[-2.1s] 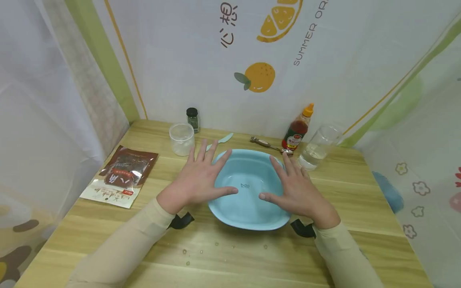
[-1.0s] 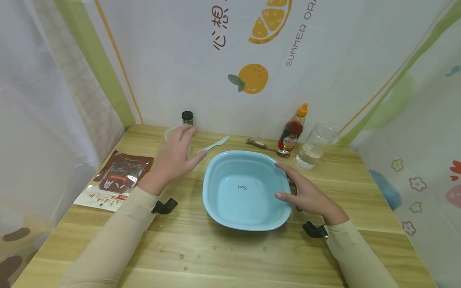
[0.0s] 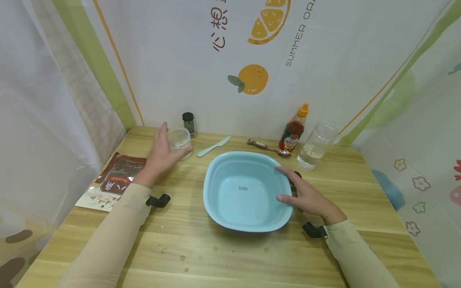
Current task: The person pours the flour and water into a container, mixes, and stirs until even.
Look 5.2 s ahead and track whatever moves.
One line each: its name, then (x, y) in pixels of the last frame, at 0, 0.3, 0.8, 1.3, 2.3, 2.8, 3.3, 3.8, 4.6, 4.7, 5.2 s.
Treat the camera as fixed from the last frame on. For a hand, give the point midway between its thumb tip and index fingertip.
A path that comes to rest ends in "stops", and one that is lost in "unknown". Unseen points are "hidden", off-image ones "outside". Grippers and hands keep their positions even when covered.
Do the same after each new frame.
translucent plastic cup of flour: (179, 143) (179, 143) (179, 143) (180, 144) (191, 135) (203, 136) (216, 142) (227, 150) (234, 157) stops
left hand: (177, 134) (175, 136) (176, 139) (178, 141) (190, 134) (203, 137) (214, 143) (221, 150) (232, 157) (232, 158) (235, 157)

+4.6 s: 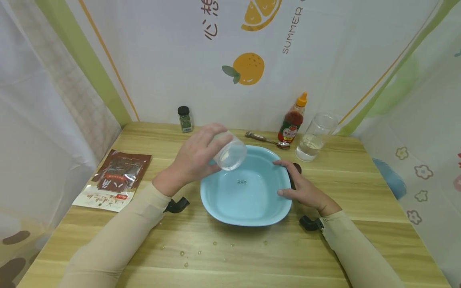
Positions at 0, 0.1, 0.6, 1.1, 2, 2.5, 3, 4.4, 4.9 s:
translucent plastic cup of flour: (229, 152) (229, 152) (232, 153) (235, 153) (237, 151) (238, 151) (238, 151) (240, 154) (241, 155)
left hand: (228, 151) (228, 152) (231, 152) (235, 154) (240, 154) (240, 154) (241, 155) (242, 157) (244, 158)

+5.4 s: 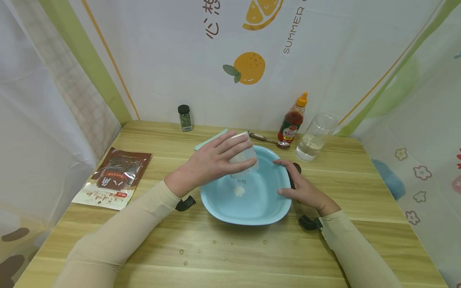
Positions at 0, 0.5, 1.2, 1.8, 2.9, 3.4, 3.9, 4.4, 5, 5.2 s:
translucent plastic cup of flour: (241, 154) (241, 155) (241, 155) (241, 154) (235, 155) (232, 149) (219, 136) (201, 129) (183, 130) (180, 132)
left hand: (244, 158) (244, 159) (244, 159) (243, 159) (235, 154) (229, 149) (220, 137) (201, 126) (183, 128) (179, 130)

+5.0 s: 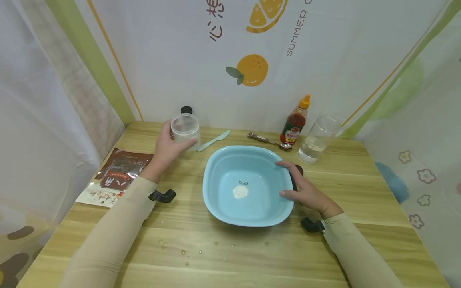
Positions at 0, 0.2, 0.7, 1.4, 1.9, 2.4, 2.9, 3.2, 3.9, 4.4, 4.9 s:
translucent plastic cup of flour: (186, 131) (183, 133) (178, 136) stops
left hand: (186, 129) (182, 131) (177, 133) (174, 135) (170, 128) (181, 123) (207, 144) (214, 158) (216, 170) stops

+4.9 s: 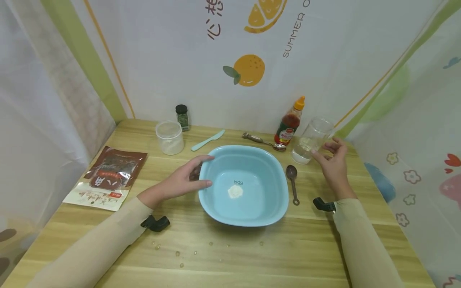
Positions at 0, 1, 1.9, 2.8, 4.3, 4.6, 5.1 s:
clear drinking glass: (312, 141) (312, 142) (309, 140) (290, 143) (285, 149) stops
right hand: (324, 143) (310, 139) (304, 140) (291, 146) stops

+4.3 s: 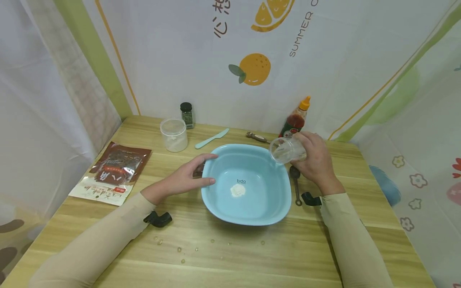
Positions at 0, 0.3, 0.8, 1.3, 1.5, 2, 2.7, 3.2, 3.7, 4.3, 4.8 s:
clear drinking glass: (289, 149) (289, 150) (288, 150) (288, 150) (288, 150) (288, 150) (288, 150) (288, 150) (288, 150) (296, 143) (309, 142)
right hand: (294, 147) (294, 147) (293, 146) (293, 147) (293, 147) (293, 147) (293, 147) (293, 147) (293, 147) (298, 146) (307, 142)

